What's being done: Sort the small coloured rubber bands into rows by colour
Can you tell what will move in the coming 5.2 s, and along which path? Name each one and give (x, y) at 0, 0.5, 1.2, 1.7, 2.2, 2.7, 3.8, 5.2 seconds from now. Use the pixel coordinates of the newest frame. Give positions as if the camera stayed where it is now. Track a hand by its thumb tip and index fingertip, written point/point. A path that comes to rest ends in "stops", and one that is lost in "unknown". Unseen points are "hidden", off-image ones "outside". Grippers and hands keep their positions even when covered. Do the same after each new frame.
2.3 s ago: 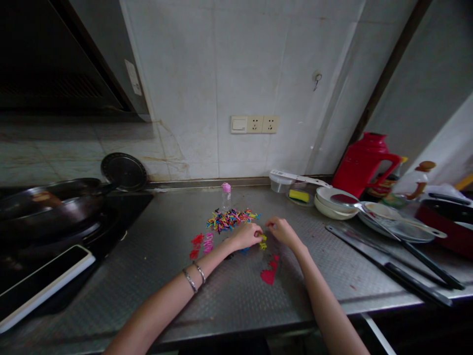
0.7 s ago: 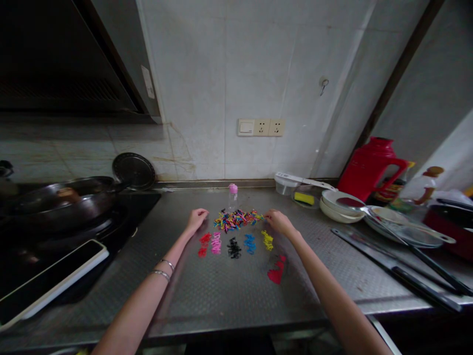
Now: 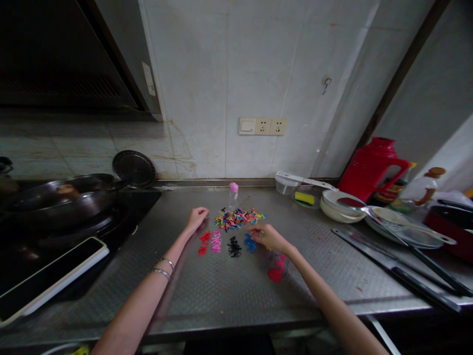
left hand: (208, 212)/(210, 213) (208, 212)/(210, 213) (257, 211)/(258, 213) (266, 219)/(264, 219) (265, 217)/(263, 220) (263, 212)/(264, 213) (228, 209)/(229, 208) (207, 211)/(208, 214)
right hand: (255, 237)/(247, 231) (276, 227)/(271, 225) (276, 228)/(271, 226) (276, 227)/(271, 226) (276, 227)/(271, 226) (276, 227)/(271, 226) (275, 227)/(271, 226) (269, 215)/(269, 217)

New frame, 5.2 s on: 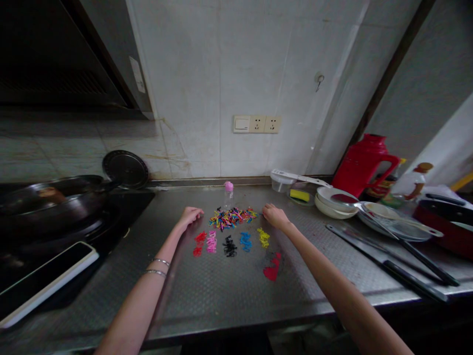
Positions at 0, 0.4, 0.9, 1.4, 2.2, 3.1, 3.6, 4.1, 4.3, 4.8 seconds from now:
yellow rubber band: hidden hidden hidden hidden (217, 220) (226, 215) (260, 232) hidden hidden hidden
left hand: (202, 211)/(203, 214) (202, 211)/(203, 214) (204, 212)/(204, 216) (214, 216)/(213, 216) (215, 221)/(218, 220) (227, 217)/(228, 218) (257, 234)/(260, 234) (222, 210)/(219, 219) (211, 211)/(210, 219) (205, 209)/(206, 215)
right hand: (264, 213)/(265, 215) (256, 226)/(253, 227) (256, 215)/(253, 213) (260, 217)/(256, 215) (260, 217)/(257, 216) (260, 217)/(256, 216) (261, 216)/(257, 216) (261, 216)/(257, 215) (261, 217)/(257, 215) (259, 217)/(255, 210)

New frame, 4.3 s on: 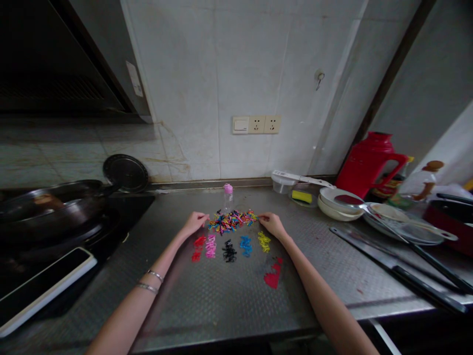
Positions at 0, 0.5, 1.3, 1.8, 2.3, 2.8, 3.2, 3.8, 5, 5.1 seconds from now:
yellow rubber band: hidden (258, 218) (258, 217) (261, 232) hidden hidden hidden hidden hidden hidden
left hand: (210, 215)/(210, 222) (204, 212)/(206, 219) (199, 212)/(201, 218) (200, 212)/(201, 219) (210, 230)/(209, 228) (207, 228)/(210, 229) (204, 223)/(207, 223) (205, 222)/(207, 222) (210, 223)/(214, 223) (211, 224)/(214, 223)
right hand: (262, 220)/(258, 218) (259, 220)/(255, 213) (260, 217)/(259, 217) (263, 231)/(261, 233) (265, 224)/(263, 226) (265, 223)/(263, 225) (265, 223)/(263, 225) (260, 221)/(256, 221) (220, 224)/(216, 225) (221, 223)/(217, 224)

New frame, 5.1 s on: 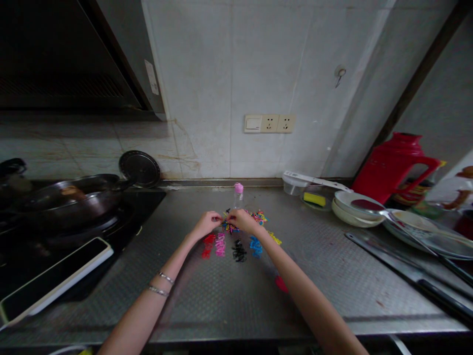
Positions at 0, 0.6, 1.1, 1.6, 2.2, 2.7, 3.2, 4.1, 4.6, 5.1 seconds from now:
yellow rubber band: (223, 220) (229, 221) (245, 225) (272, 235) hidden hidden hidden hidden hidden hidden
yellow rubber band: hidden hidden hidden hidden hidden (263, 220) (265, 217) (265, 219) (273, 231) hidden
left hand: (221, 222)/(224, 221) (229, 221)/(230, 222) (244, 225)/(245, 226) (269, 235)/(271, 234) (234, 217)/(236, 216) (215, 215)/(217, 216) (212, 216)/(214, 216) (210, 216)/(213, 217) (212, 217)/(214, 217) (228, 232)/(228, 233)
right hand: (230, 221)/(227, 223) (255, 218)/(251, 217) (261, 217)/(258, 216) (287, 228)/(283, 227) (279, 229)/(273, 227) (265, 220)/(262, 219) (267, 217)/(263, 216) (266, 222)/(262, 219) (277, 232)/(273, 231) (283, 229)/(279, 229)

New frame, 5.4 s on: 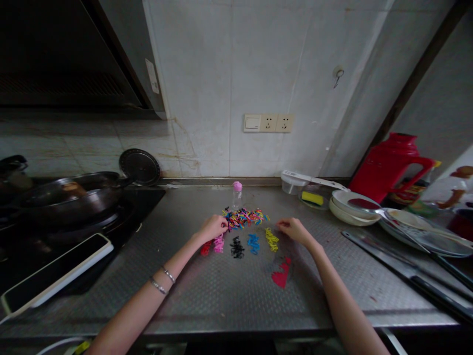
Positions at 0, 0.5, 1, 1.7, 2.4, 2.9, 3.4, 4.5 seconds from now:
pink rubber band: (228, 227) (224, 217) (220, 228) (219, 231) hidden hidden hidden hidden
left hand: (228, 228)/(229, 230) (223, 218)/(224, 219) (219, 227)/(220, 230) (217, 229)/(219, 232) (205, 218)/(207, 219) (207, 230)/(207, 231) (205, 235)/(206, 236) (201, 233)/(203, 234)
right hand: (280, 227)/(276, 227) (280, 227)/(275, 228) (279, 228)/(275, 228) (279, 228)/(275, 228) (226, 226)/(223, 227) (224, 226)/(225, 227) (224, 225)/(224, 228) (220, 224)/(218, 226)

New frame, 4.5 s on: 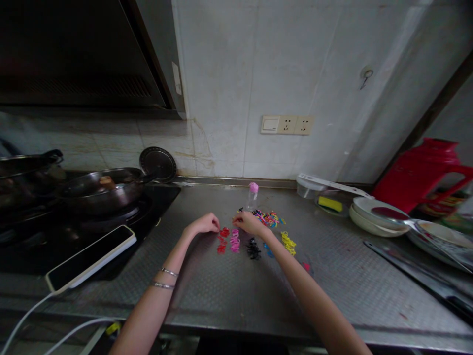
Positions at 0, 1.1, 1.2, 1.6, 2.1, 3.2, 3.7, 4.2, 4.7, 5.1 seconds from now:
black rubber band: hidden hidden hidden hidden (245, 224) (243, 221) (245, 220) (251, 237) hidden hidden
left hand: (218, 231)/(219, 232) (241, 226)/(243, 227) (241, 227)/(243, 227) (243, 229)/(247, 228) (244, 226)/(245, 227) (242, 225)/(244, 224) (243, 223)/(245, 224) (248, 238)/(250, 239) (234, 210)/(233, 215) (227, 206)/(226, 210)
right hand: (236, 224)/(233, 225) (279, 225)/(275, 226) stops

